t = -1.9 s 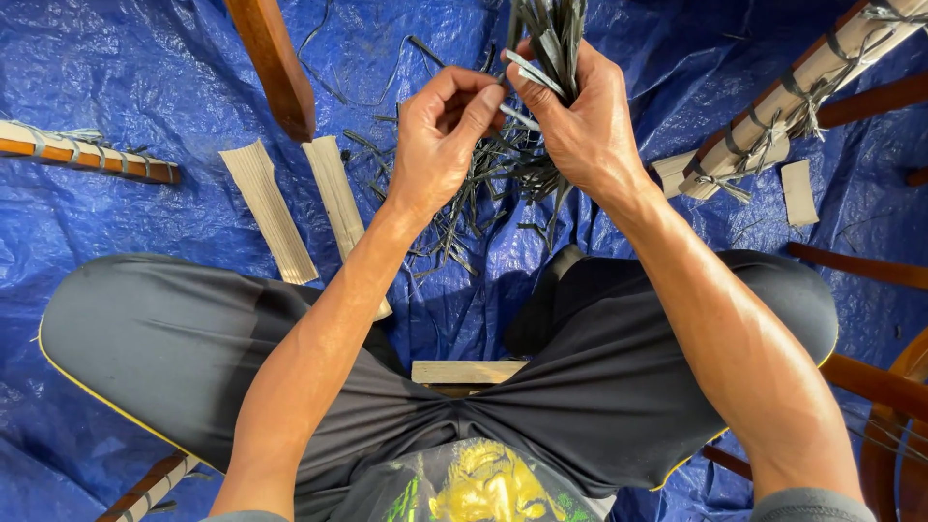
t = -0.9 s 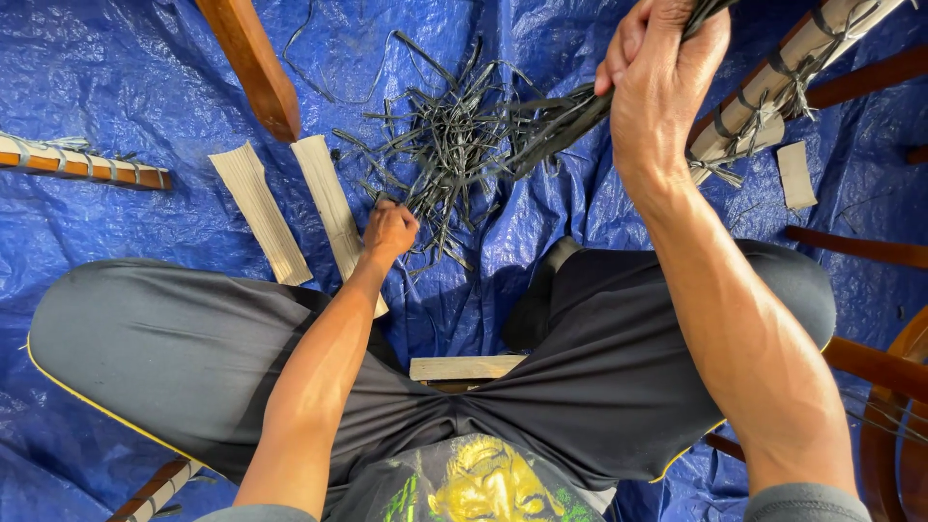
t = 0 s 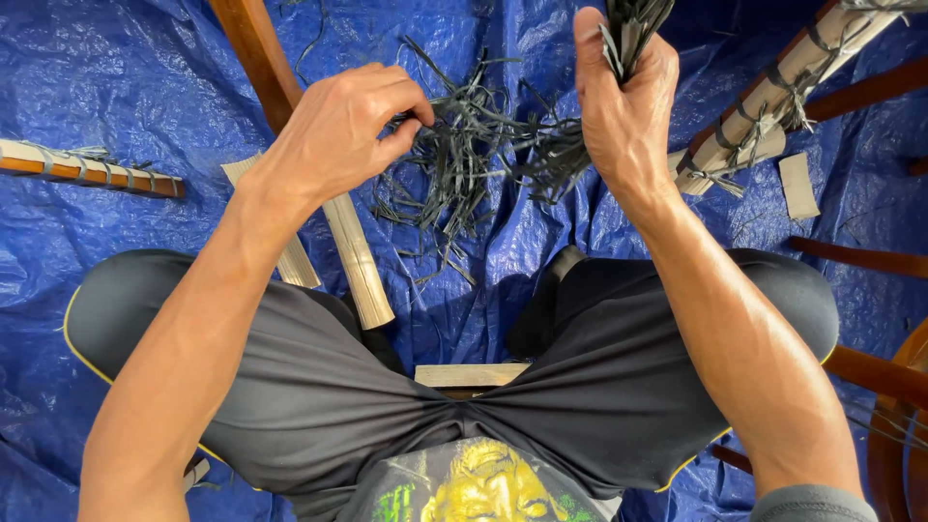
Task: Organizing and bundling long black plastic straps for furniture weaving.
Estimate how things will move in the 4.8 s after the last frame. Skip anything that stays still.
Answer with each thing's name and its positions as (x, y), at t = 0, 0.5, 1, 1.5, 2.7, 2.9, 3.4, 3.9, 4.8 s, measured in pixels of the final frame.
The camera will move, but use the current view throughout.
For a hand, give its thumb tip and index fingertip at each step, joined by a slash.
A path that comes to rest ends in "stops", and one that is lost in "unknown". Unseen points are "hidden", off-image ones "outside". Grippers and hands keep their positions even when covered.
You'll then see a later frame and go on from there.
bundle of black plastic straps: (609, 94) (499, 126) (505, 129) (502, 137) (566, 120) (593, 106) (551, 107) (508, 106) (509, 100)
black plastic strap: (438, 123) (435, 120) (433, 82) (425, 81) (407, 71) (434, 83) (434, 104) (443, 111) (437, 103)
left hand: (415, 126)/(417, 117) (434, 127)/(429, 116) (432, 88)/(444, 62) (432, 74)/(442, 84) (376, 40)/(390, 34) (413, 70)/(420, 68) (436, 99)/(439, 94) (446, 105)/(447, 103) (428, 75)/(446, 67)
right hand: (580, 25)/(606, 100) (476, 133)/(477, 118) (466, 99)/(476, 132) (462, 113)/(460, 138) (547, 113)/(530, 98) (574, 32)/(547, 43) (527, 51)/(500, 62) (470, 87)/(468, 97) (482, 91)/(484, 87)

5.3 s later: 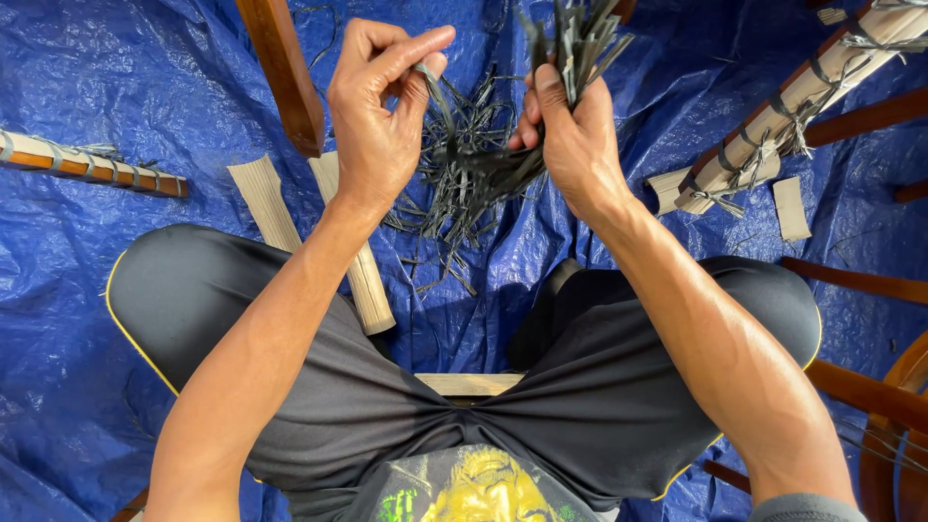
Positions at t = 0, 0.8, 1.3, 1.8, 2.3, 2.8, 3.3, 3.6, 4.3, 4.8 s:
bundle of black plastic straps: (558, 109) (544, 119) (572, 112) (676, 108) (658, 105) (609, 106) (628, 97) (666, 89) (629, 112) (605, 123)
black plastic strap: hidden hidden (366, 119) (366, 119) (377, 105) (566, 30) (599, 72) hidden hidden hidden
black plastic strap: hidden hidden hidden hidden hidden hidden hidden (453, 171) (447, 91) (539, 55)
left hand: (441, 59)/(450, 33) (514, 137)/(462, 41) (536, 167)/(534, 163) (417, 160)/(404, 135) (363, 91)/(364, 100) (527, 66)/(519, 37) (539, 118)/(545, 113) (461, 176)/(458, 170) (445, 109)/(445, 104) (513, 88)/(519, 80)
right hand: (542, 60)/(531, 87) (534, 76)/(520, 113) (559, 56)/(540, 96) (704, 26)/(663, 77) (644, 57)/(624, 92) (586, 43)/(587, 61) (622, 40)/(609, 56) (702, 24)/(661, 62) (633, 30)/(629, 77) (606, 50)/(572, 57)

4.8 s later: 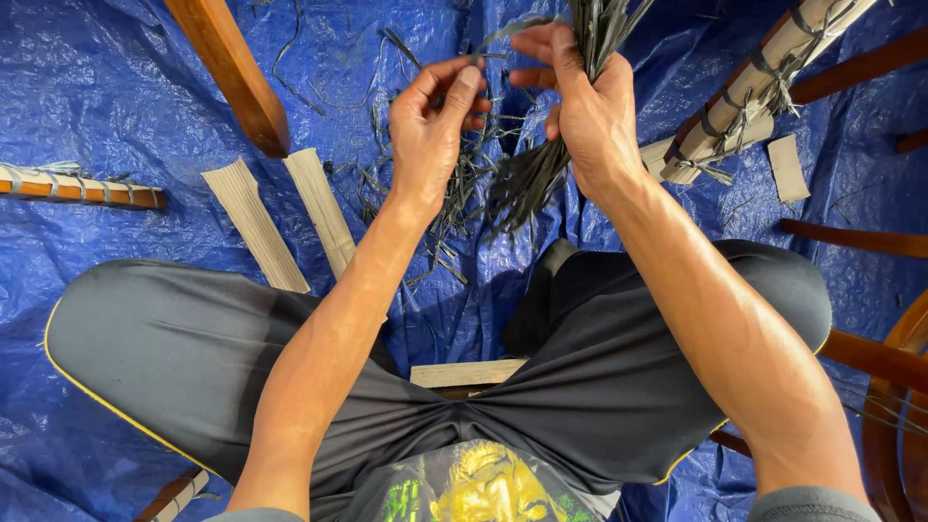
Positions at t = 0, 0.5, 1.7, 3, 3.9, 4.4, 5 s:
bundle of black plastic straps: (573, 109) (591, 96) (616, 85) (536, 100) (541, 101) (558, 129) (559, 121)
black plastic strap: (496, 38) (537, 62) hidden hidden hidden hidden hidden
left hand: (471, 76)/(479, 66) (498, 108)/(504, 109) (424, 195)/(417, 186) (493, 95)/(491, 84) (526, 153)/(517, 79) (461, 200)/(460, 195) (405, 174)/(395, 164)
right hand: (566, 29)/(532, 38) outside/(572, 11) outside/(600, 31) (497, 69)/(507, 74) (523, 56)/(503, 94) (563, 25)/(554, 73) (548, 34)/(543, 82)

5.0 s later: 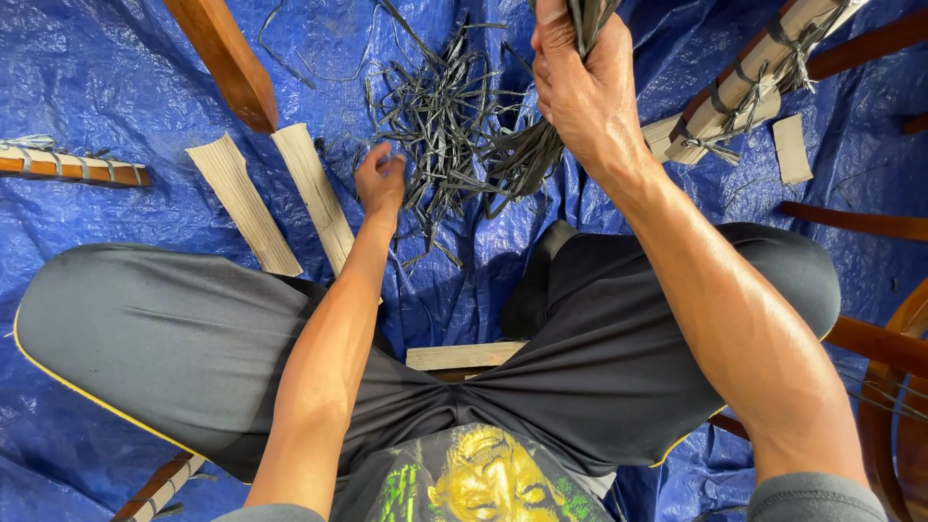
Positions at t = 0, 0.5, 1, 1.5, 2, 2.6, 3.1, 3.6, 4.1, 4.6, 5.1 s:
bundle of black plastic straps: (563, 101) (552, 101) (554, 95) (569, 98) (555, 97) (538, 100) (489, 94) (486, 94) (493, 94) (497, 94) (499, 87)
black plastic strap: (394, 152) (488, 72) (523, 124) (496, 145) hidden hidden hidden hidden hidden hidden hidden
left hand: (401, 155)/(389, 144) (489, 113)/(497, 99) (510, 151)/(521, 137) (468, 162)/(475, 156) (399, 192)/(376, 172) (382, 134)/(378, 126) (458, 102)/(459, 82) (457, 100)/(448, 80) (418, 97)/(425, 99) (410, 210)/(398, 193) (410, 215)/(403, 206)
right hand: (552, 4)/(545, 59) (533, 21)/(511, 69) (552, 6)/(522, 38) outside/(550, 44) (541, 10)/(533, 54) (506, 49)/(497, 68) (479, 95)/(468, 81) (474, 106)/(472, 107) (495, 101)/(472, 100) (488, 93)/(474, 100) (487, 98)/(475, 98)

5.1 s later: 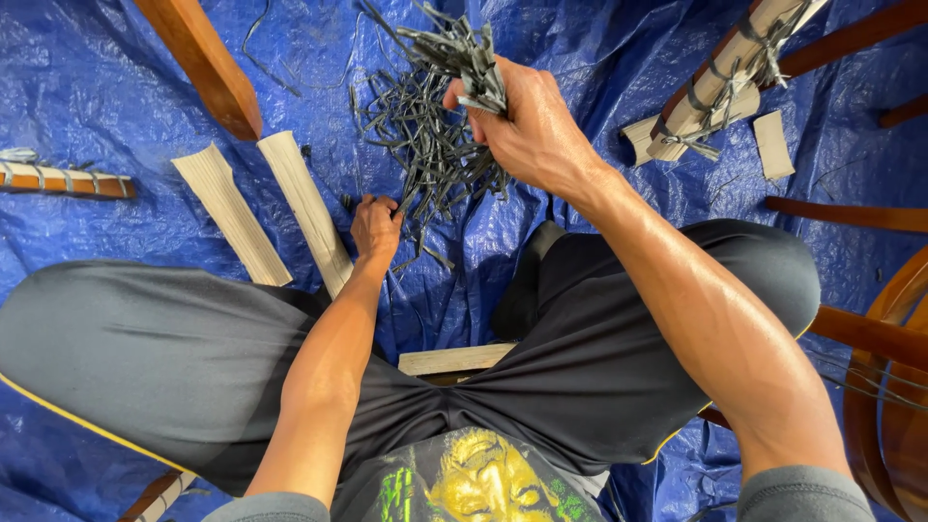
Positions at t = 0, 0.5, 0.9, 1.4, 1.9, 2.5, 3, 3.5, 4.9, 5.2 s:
bundle of black plastic straps: (478, 87) (480, 92) (488, 82) (463, 101) (459, 88) (456, 118) (507, 91) (468, 102) (473, 87) (493, 79)
black plastic strap: (399, 210) (394, 176) (388, 105) (409, 107) (402, 105) (406, 82) (443, 29) (366, 51) hidden hidden
left hand: (399, 217)/(392, 208) (393, 185)/(386, 184) (374, 106)/(375, 94) (401, 112)/(395, 103) (382, 103)/(381, 93) (400, 89)/(386, 60) (320, 38)/(347, 67) (374, 45)/(406, 49) (435, 102)/(436, 106) (453, 78)/(457, 4)
right hand: (468, 99)/(455, 99) (474, 103)/(459, 105) (473, 76)/(467, 71) (423, 104)/(447, 96) (449, 82)/(438, 78) (423, 85)/(423, 116) (482, 26)/(474, 74) (435, 70)/(442, 106) (419, 90)/(414, 76) (463, 34)/(458, 69)

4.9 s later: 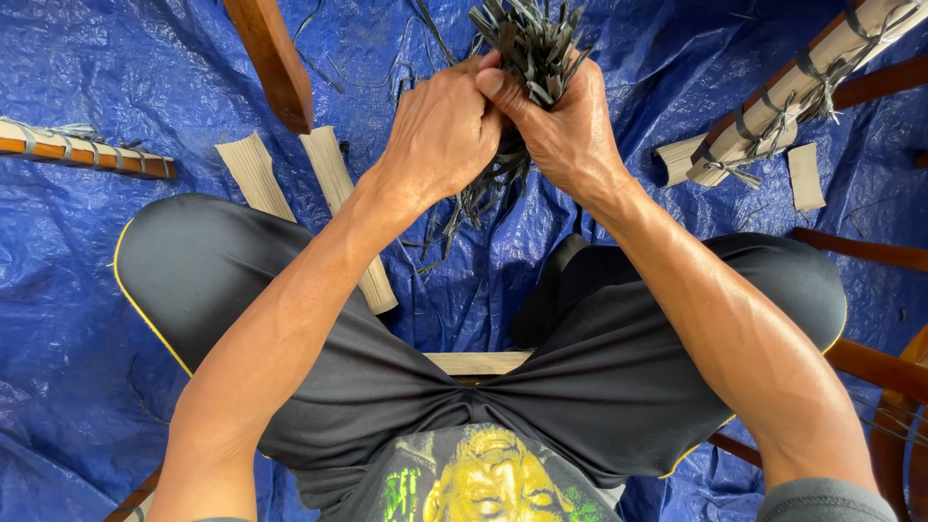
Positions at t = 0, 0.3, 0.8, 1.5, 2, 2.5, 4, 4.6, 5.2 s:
bundle of black plastic straps: (529, 87) (551, 80) (587, 109) (579, 95) (585, 115) (598, 112) (587, 112) (565, 89) (604, 78)
left hand: (488, 101)/(486, 106) (515, 76)/(525, 12) (528, 133)/(552, 113) (515, 84)/(537, 46) (571, 168)/(554, 184) (514, 160)/(502, 172) (540, 67)/(537, 29) (517, 100)/(518, 94) (534, 126)/(534, 118)
right hand: (490, 81)/(482, 71) (532, 36)/(518, 70) outside/(616, 13) outside/(562, 36) outside/(675, 9) outside/(696, 10) (589, 29)/(579, 72) (551, 23)/(530, 51) (602, 5)/(576, 42)

